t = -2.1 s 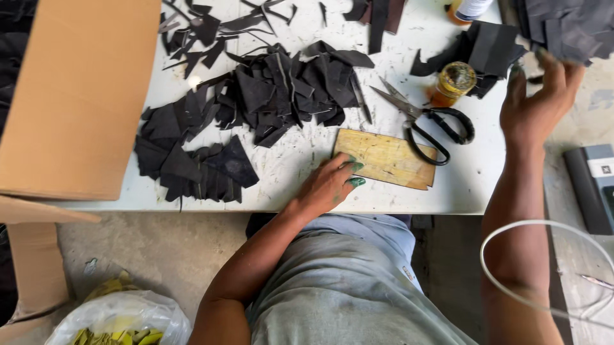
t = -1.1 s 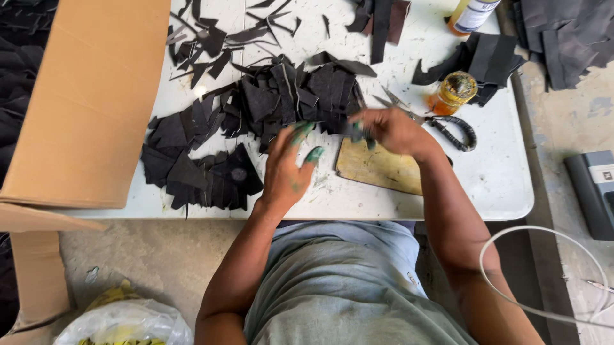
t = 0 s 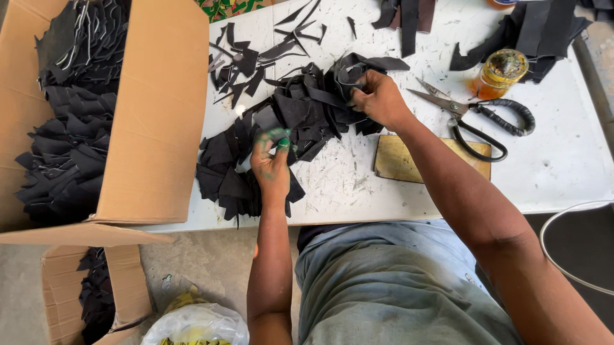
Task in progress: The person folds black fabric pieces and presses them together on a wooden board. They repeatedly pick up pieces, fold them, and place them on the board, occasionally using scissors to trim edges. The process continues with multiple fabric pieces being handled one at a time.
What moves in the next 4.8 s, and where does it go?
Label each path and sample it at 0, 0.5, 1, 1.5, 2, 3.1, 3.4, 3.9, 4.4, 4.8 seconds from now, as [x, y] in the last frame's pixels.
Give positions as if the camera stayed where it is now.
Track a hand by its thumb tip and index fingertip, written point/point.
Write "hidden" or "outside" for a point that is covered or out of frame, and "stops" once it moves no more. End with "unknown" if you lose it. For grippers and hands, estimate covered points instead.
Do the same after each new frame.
black fabric strip: [347, 80] [342, 90] [356, 103] [447, 126] [433, 154] [405, 188] stops
tapered black fabric strip: hidden [323, 87] [333, 106] [348, 142] [383, 185] stops
wooden board: [432, 161] [432, 161] [432, 161] [432, 161] [421, 186] [438, 183] stops
left hand: [288, 141]/[278, 130] [342, 108]/[317, 80] [333, 120]/[320, 84] [343, 138]/[349, 123] [381, 192]/[381, 164] [376, 199]/[374, 179] stops
right hand: [353, 98]/[355, 95] [363, 103]/[355, 99] [374, 117]/[368, 115] [438, 148]/[443, 119] [434, 165]/[428, 150] [413, 198]/[412, 164] [410, 192]/[415, 161] [411, 191]/[416, 169] [414, 194]/[416, 167] [416, 191]/[417, 168]

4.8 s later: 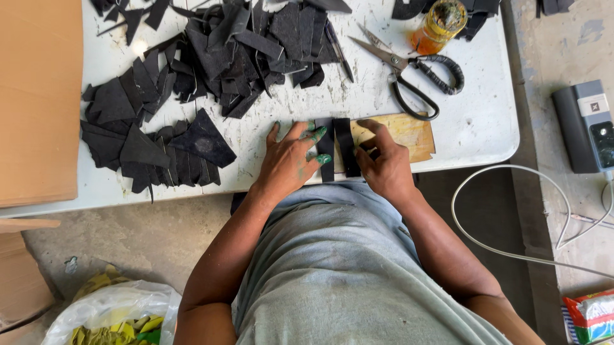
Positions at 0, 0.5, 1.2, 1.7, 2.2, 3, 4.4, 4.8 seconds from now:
black fabric strip: [345, 147] [354, 127] [346, 148] [343, 149] [340, 142] [357, 134] [347, 144] [343, 146]
tapered black fabric strip: [325, 149] [326, 150] [326, 150] [326, 150] [326, 149] [338, 135] [327, 147] [326, 151]
left hand: [322, 162]/[317, 138] [321, 163]/[318, 139] [321, 163]/[316, 140] [319, 163]/[315, 139] [328, 149]/[317, 109] [338, 141]/[341, 122] [328, 137]/[326, 118] [327, 140]/[324, 120]
right hand: [359, 153]/[361, 128] [367, 140]/[363, 123] [357, 155]/[349, 139] [353, 155]/[346, 139] [350, 152]/[350, 125] [357, 142]/[360, 137] [348, 135]/[356, 127] [343, 139]/[348, 128]

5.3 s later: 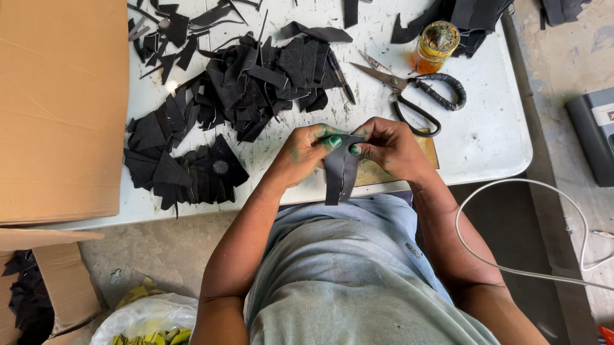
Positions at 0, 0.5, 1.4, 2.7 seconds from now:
black fabric strip: [350, 166] [353, 160] [366, 133] [362, 120]
tapered black fabric strip: [334, 170] [336, 163] [346, 132] [342, 123]
left hand: [336, 148]/[339, 140] [340, 140]/[341, 137] [345, 144]/[348, 133] [346, 138]/[344, 119]
right hand: [355, 150]/[356, 143] [360, 136]/[358, 136] [365, 139]/[364, 142] [360, 144]/[359, 145]

